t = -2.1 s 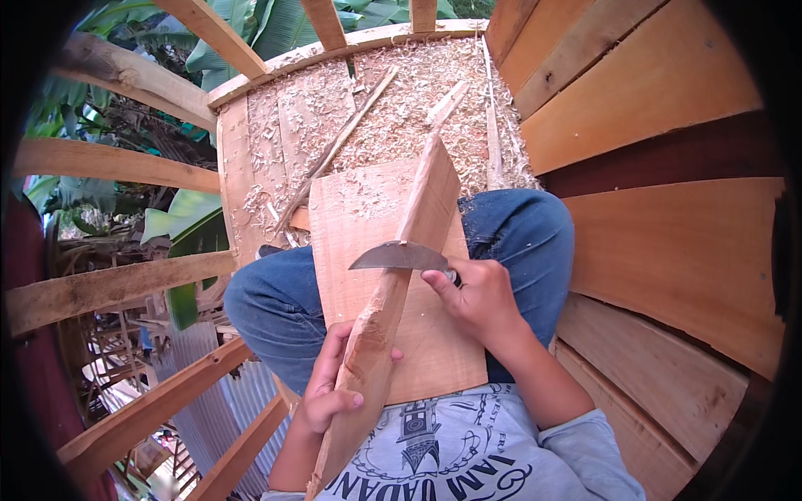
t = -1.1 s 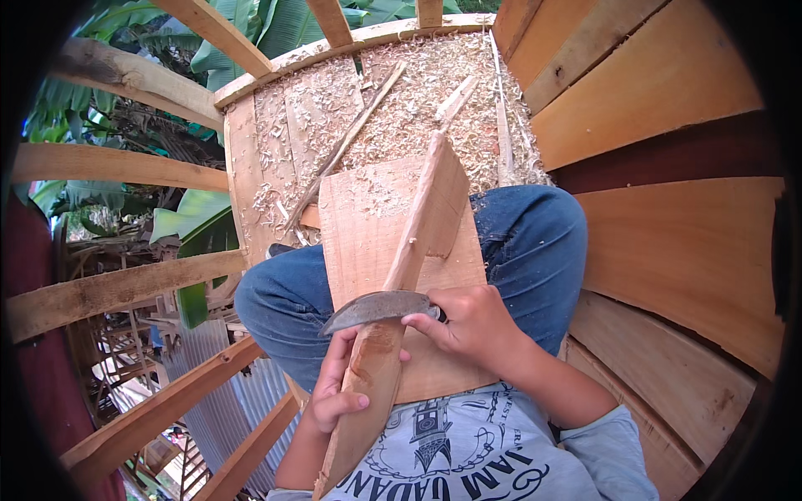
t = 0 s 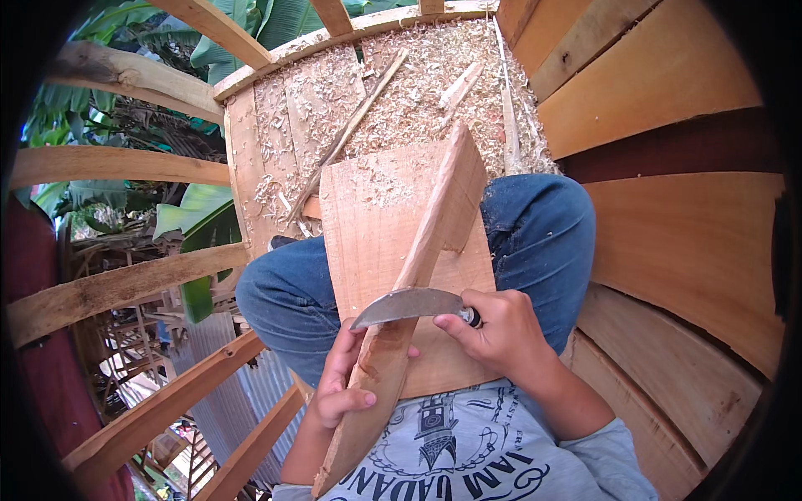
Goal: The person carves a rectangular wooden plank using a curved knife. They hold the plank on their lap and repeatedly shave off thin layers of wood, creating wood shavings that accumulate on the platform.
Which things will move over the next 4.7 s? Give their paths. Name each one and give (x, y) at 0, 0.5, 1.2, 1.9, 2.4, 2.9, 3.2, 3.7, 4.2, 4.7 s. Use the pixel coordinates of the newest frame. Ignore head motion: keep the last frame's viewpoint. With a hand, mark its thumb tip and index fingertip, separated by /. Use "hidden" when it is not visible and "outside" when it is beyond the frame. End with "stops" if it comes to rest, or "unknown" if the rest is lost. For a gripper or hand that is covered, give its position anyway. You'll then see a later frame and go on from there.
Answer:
curved knife with dark handle: (429, 302) (447, 246) (427, 281) (447, 252) (452, 245) (438, 265) (447, 241) (440, 242) (437, 268) (455, 226)
left hand: (374, 400)/(384, 317) (386, 403)/(385, 323) (384, 402)/(386, 322) (396, 409)/(389, 325) (397, 407)/(392, 324) (394, 402)/(391, 322) (389, 403)/(388, 322) (388, 399)/(388, 319) (391, 403)/(393, 323) (394, 400)/(395, 318)
right hand: (431, 321)/(461, 315) (448, 266)/(487, 268) (437, 299)/(466, 300) (451, 280)/(478, 292) (452, 260)/(486, 261) (437, 280)/(476, 280) (449, 258)/(472, 265) (440, 263)/(480, 267) (438, 285)/(474, 295) (448, 255)/(488, 260)

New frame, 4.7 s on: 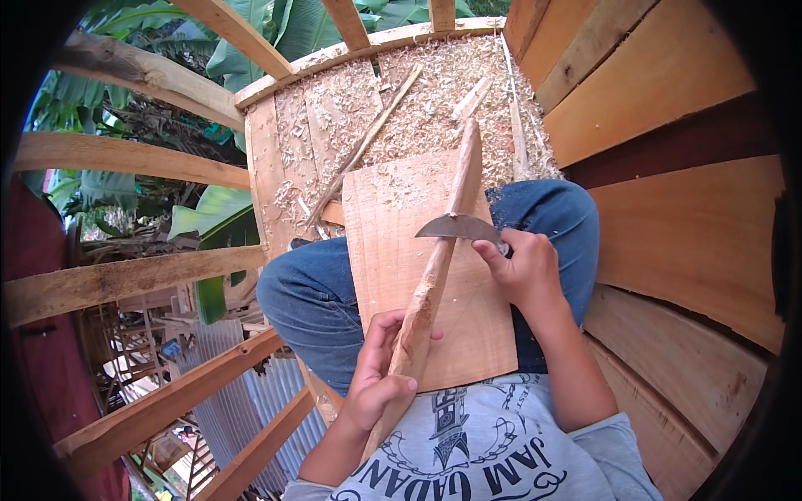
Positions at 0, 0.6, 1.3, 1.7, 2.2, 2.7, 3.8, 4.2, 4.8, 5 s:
curved knife with dark handle: (469, 228) (457, 253) (452, 277) (464, 246) (448, 248) (432, 278) (449, 268) (486, 234) (510, 239) (463, 292)
left hand: (413, 389)/(413, 312) (409, 391)/(407, 316) (405, 390)/(409, 318) (409, 391)/(410, 315) (398, 387)/(402, 314) (397, 390)/(400, 317) (402, 390)/(404, 321) (418, 399)/(417, 324) stops
right hand: (463, 254)/(499, 261) (454, 269)/(492, 276) (451, 292)/(484, 296) (456, 258)/(501, 261) (453, 267)/(479, 269) (449, 273)/(461, 267) (456, 284)/(474, 285) (488, 247)/(528, 253) (513, 263)/(526, 280) (466, 307)/(501, 304)

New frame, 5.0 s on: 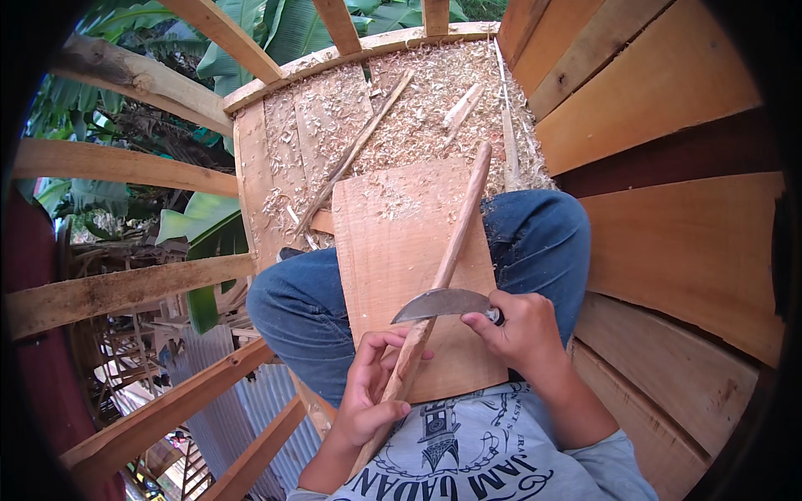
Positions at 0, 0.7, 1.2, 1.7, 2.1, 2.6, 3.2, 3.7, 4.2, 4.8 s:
curved knife with dark handle: (456, 302) (527, 198) (477, 249) (557, 222) (446, 307) (495, 198) (494, 254) (455, 306) (555, 161) (509, 234)
long notched wooden plank: (425, 322) (421, 325) (426, 312) (425, 318) (414, 293) (413, 311) (398, 310) (411, 303) (424, 320) (426, 311)
left hand: (412, 413)/(407, 338) (409, 416)/(401, 345) (415, 406)/(405, 335) (408, 412)/(403, 341) (401, 408)/(389, 337) (412, 411)/(395, 342) (390, 397)/(376, 340) (405, 398)/(392, 348) (415, 407)/(400, 358) (420, 401)/(405, 351)
right hand: (460, 318)/(493, 314) (524, 226)/(546, 254) (482, 259)/(524, 265) (538, 241)/(543, 276) (448, 321)/(485, 313) (497, 220)/(534, 243) (491, 272)/(515, 287) (458, 317)/(507, 304) (549, 189)/(581, 214) (511, 251)/(556, 251)

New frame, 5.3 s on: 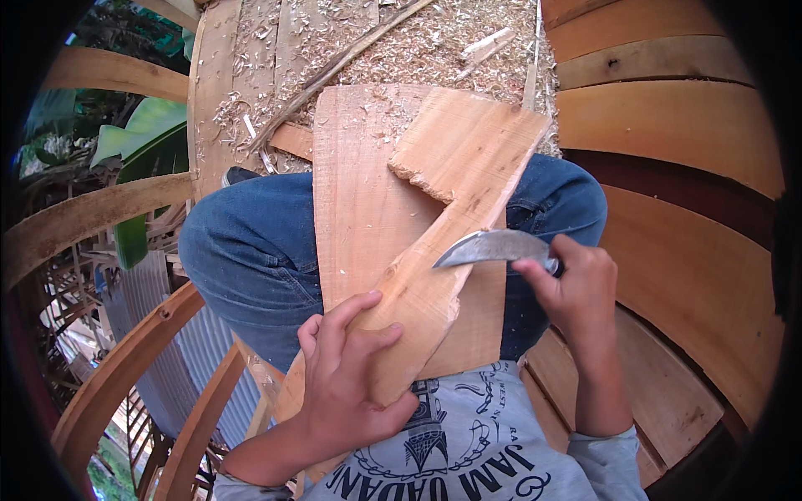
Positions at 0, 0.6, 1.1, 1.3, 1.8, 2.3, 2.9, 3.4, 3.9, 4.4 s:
curved knife with dark handle: (506, 245) (585, 147) (520, 72) (501, 66) (514, 75) (516, 212) (513, 248) (513, 239) (513, 240) (489, 295)
long notched wooden plank: (425, 281) (397, 259) (304, 264) (309, 282) (384, 293) (432, 312) (444, 309) (445, 310) (447, 307) (454, 298)
left hand: (404, 388)/(395, 330) (376, 382)/(358, 310) (296, 375)/(284, 293) (302, 399)/(290, 312) (369, 383)/(369, 312) (409, 397)/(409, 325) (413, 401)/(421, 331) (415, 401)/(420, 331) (413, 400)/(421, 331) (416, 402)/(426, 334)
right hand: (498, 272)/(554, 278) (592, 171)/(596, 214) (506, 94)/(496, 110) (494, 93)/(485, 103) (505, 87)/(488, 107) (534, 242)/(531, 263) (514, 280)/(534, 288) (512, 258)/(526, 267) (507, 261)/(516, 266) (507, 308)/(532, 312)

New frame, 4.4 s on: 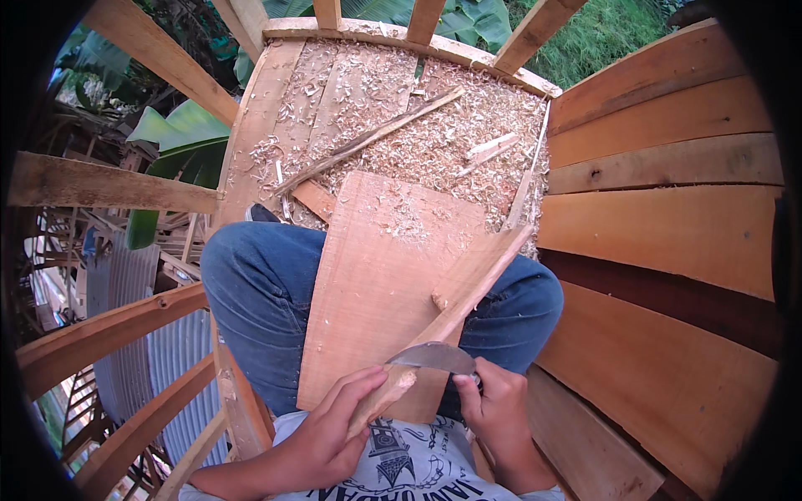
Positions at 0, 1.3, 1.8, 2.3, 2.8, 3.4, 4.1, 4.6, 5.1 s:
curved knife with dark handle: (442, 358) (449, 364) (514, 325) (423, 384) (444, 353) (416, 361) (446, 308) (447, 301) (446, 299)
long notched wooden plank: (411, 352) (416, 360) (415, 364) (409, 363) (406, 367) (409, 349) (398, 350) (397, 342) (394, 343)
left hand: (365, 428)/(384, 374) (370, 431)/(388, 380) (368, 430)/(386, 380) (362, 431)/(382, 378) (361, 430)/(383, 377) (356, 424)/(374, 375) (359, 423)/(369, 371) (358, 422)/(366, 368) unknown
right hand: (455, 370)/(478, 378) (470, 380)/(492, 392) (508, 352)/(517, 362) (453, 400)/(458, 375) (457, 383)/(465, 358) (441, 360)/(450, 356) (434, 345)/(448, 340) (433, 336)/(445, 334) (427, 340)/(440, 338)

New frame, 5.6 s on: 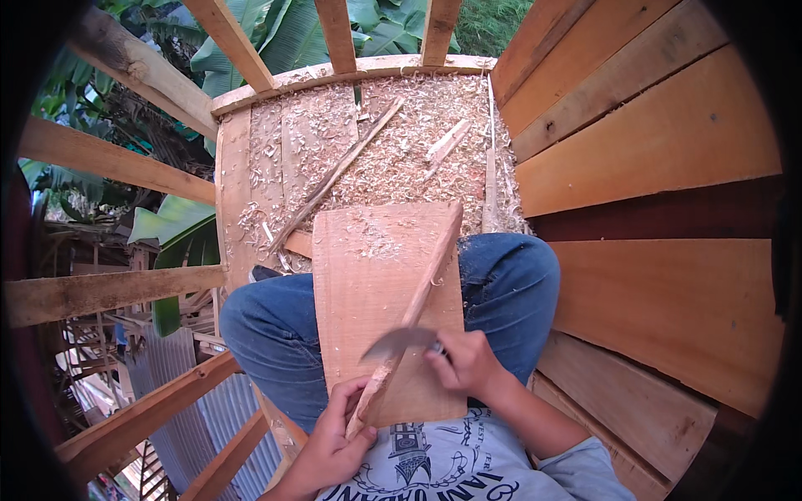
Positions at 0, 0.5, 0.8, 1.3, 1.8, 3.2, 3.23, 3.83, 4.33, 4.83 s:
curved knife with dark handle: (411, 338) (402, 355) (424, 309) (413, 342) (412, 351) (420, 326) (440, 295) (442, 291) (446, 306) (441, 306)
right hand: (428, 345)/(437, 338) (427, 344)/(439, 339) (430, 340)/(441, 334) (442, 346)/(456, 342) (443, 341)/(456, 337) (443, 340)/(457, 336) (449, 328)/(463, 327) (447, 330)/(460, 326) (450, 345)/(462, 337) (449, 328)/(467, 327)

